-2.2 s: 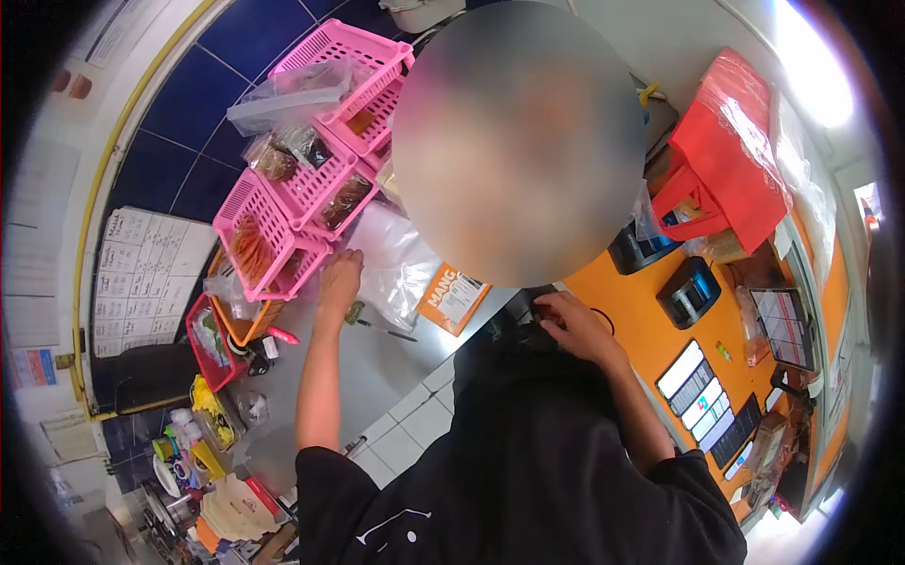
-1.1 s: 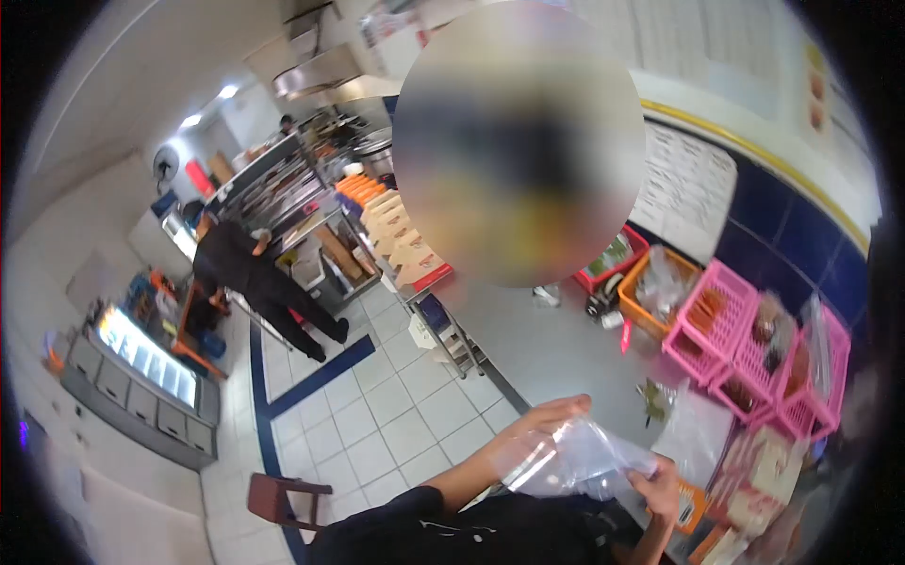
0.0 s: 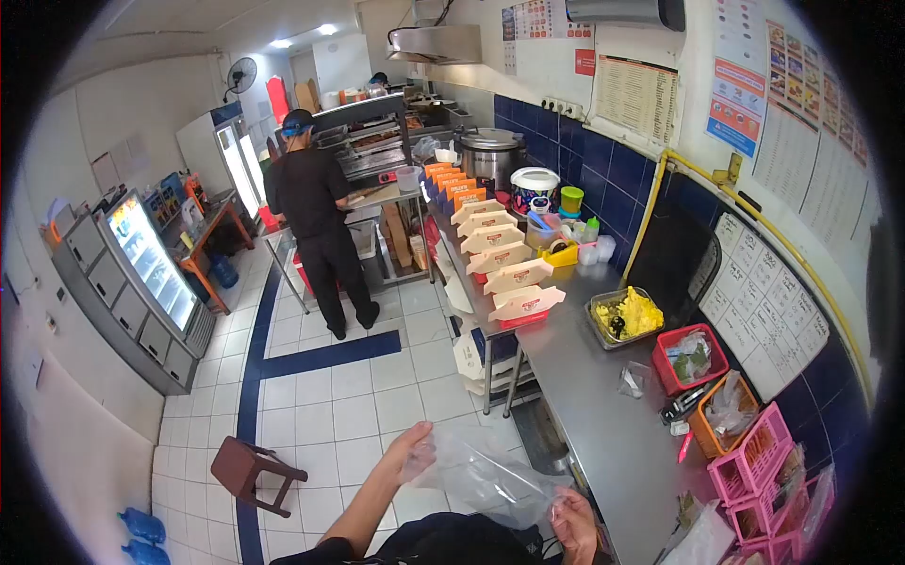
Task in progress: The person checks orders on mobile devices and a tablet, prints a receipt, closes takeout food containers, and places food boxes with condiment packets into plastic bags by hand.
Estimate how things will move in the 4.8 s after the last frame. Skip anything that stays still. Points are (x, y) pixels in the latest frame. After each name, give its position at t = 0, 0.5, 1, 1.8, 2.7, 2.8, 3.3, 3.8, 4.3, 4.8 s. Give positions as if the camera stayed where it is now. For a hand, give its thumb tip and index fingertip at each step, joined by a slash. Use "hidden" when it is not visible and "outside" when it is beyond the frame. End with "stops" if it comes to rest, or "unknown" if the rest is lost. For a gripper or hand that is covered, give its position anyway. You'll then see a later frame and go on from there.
clear plastic bag: (488, 477) (525, 477) (549, 517) (615, 475) (622, 547) (630, 551) outside outside (665, 531) (643, 505)
orange and navy food box: outside outside outside outside outside outside outside outside outside (694, 504)
left hand: (424, 418)/(424, 430) (507, 483)/(505, 482) (525, 500)/(524, 494) (572, 503)/(575, 495) (613, 525)/(629, 510) (605, 524)/(619, 515) (553, 532)/(535, 537) (636, 548)/(646, 536) (675, 493)/(670, 491) (665, 486)/(661, 489)
right hand: (560, 497)/(559, 485) (536, 500)/(541, 490) (570, 515)/(578, 519) (621, 525)/(628, 530) (663, 558)/(669, 560) outside outside outside outside (693, 516)/(723, 498)

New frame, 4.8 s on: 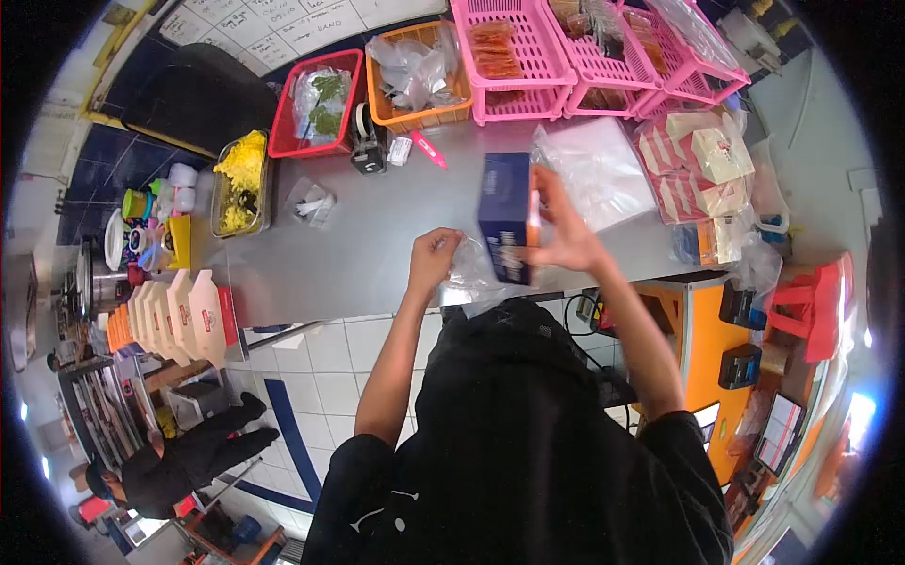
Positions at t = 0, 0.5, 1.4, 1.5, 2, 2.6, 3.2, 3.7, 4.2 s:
clear plastic bag: (470, 275) (419, 313) (332, 308) (338, 311) (437, 250) (418, 278) (440, 276) (418, 284) (428, 304)
orange and navy food box: (509, 218) (421, 276) (421, 262) (421, 261) (421, 256) (409, 283) (423, 288) (435, 293) (449, 279)
left hand: (457, 233)/(460, 237) (391, 225)/(398, 222) (349, 267)/(343, 255) (331, 285)/(323, 272) (451, 247)/(449, 237) (439, 290)/(434, 254) (379, 245)/(385, 241) (369, 261)/(378, 256) (355, 278)/(354, 260)
right hand: (523, 251)/(533, 168) (430, 308)/(423, 239) (396, 295)/(398, 249) (394, 289)/(396, 244) (451, 231)/(471, 210) (449, 230)/(443, 212) (411, 305)/(412, 242) (396, 305)/(386, 259) (440, 299)/(414, 266)

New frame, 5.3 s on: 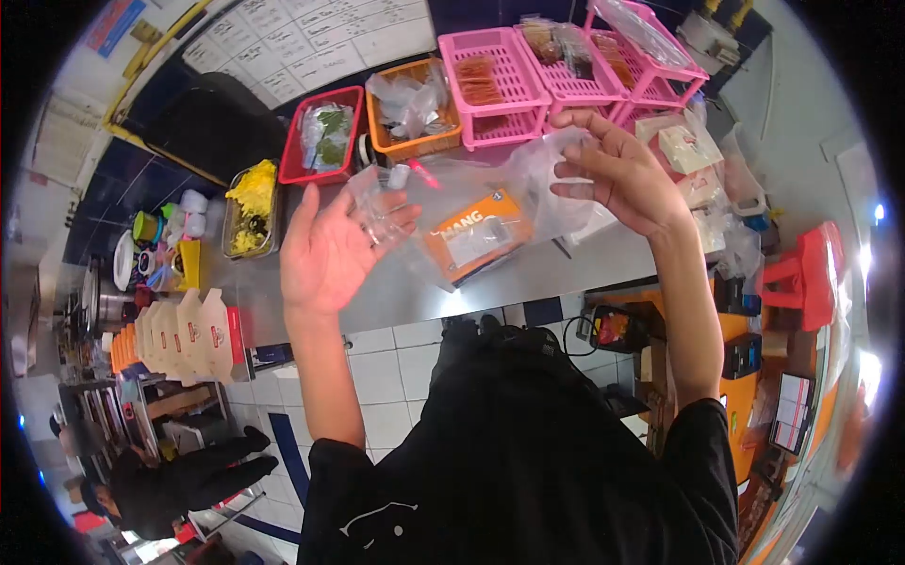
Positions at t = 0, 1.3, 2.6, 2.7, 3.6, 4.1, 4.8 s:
clear plastic bag: (478, 205) (416, 173) (382, 206) (390, 209) (387, 203) (386, 212) (373, 207)
orange and navy food box: (477, 234) (433, 230) stops
wrapped plastic spoon: hidden hidden hidden hidden (408, 117) (404, 87) (410, 207)
left hand: (307, 181)/(383, 168) (397, 259)/(363, 237) (340, 244)/(350, 188) (342, 244)/(351, 188) (369, 260)/(366, 201) (359, 250)/(359, 195) (346, 251)/(354, 204)
right hand: (575, 147)/(556, 122) (442, 182)/(429, 133) (438, 223)/(436, 193) (390, 155)/(393, 134) (408, 109)/(419, 104) (409, 75)/(418, 77) (418, 217)/(421, 212)

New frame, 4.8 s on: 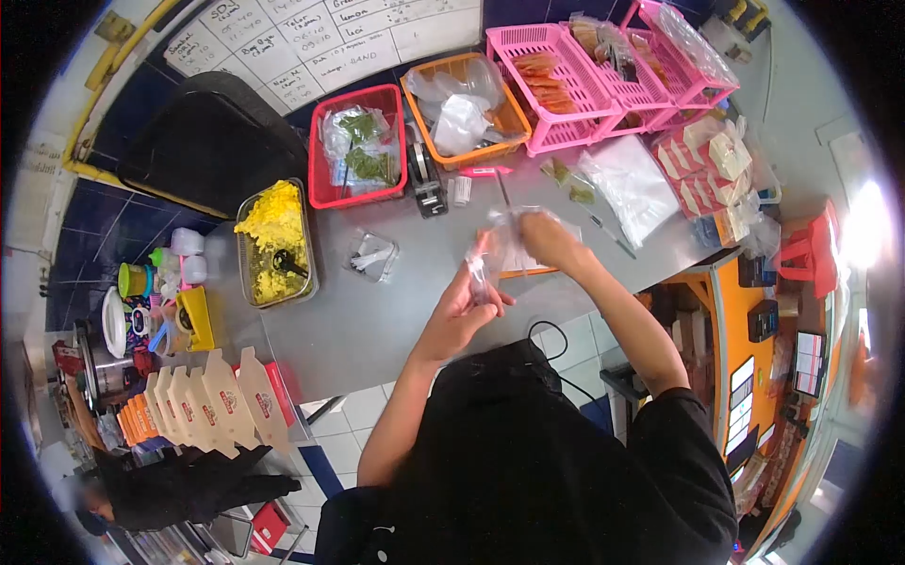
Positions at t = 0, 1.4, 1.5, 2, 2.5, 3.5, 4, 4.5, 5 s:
clear plastic bag: (520, 247) (528, 242) (519, 242) (521, 252) (545, 252) (543, 245) (528, 258) stops
plastic-wrapped utensil: hidden (445, 111) (445, 111) (445, 111) (445, 111) (445, 111) (439, 112) (441, 121) (479, 117)
left hand: (499, 304)/(484, 242) (525, 245)/(546, 211) (498, 238)/(510, 227) (498, 259)/(504, 251) (498, 254)/(499, 245) (523, 285)/(518, 219) (429, 132)/(427, 130) (474, 134)/(467, 118) (414, 118)/(403, 125)
right hand: (520, 242)/(518, 234) (515, 213)/(515, 202) (510, 216)/(514, 205) (522, 242)/(522, 232) (590, 262)/(596, 207) (615, 260)/(616, 211) (628, 286)/(629, 229) (646, 305)/(651, 275) (604, 352)/(601, 308)

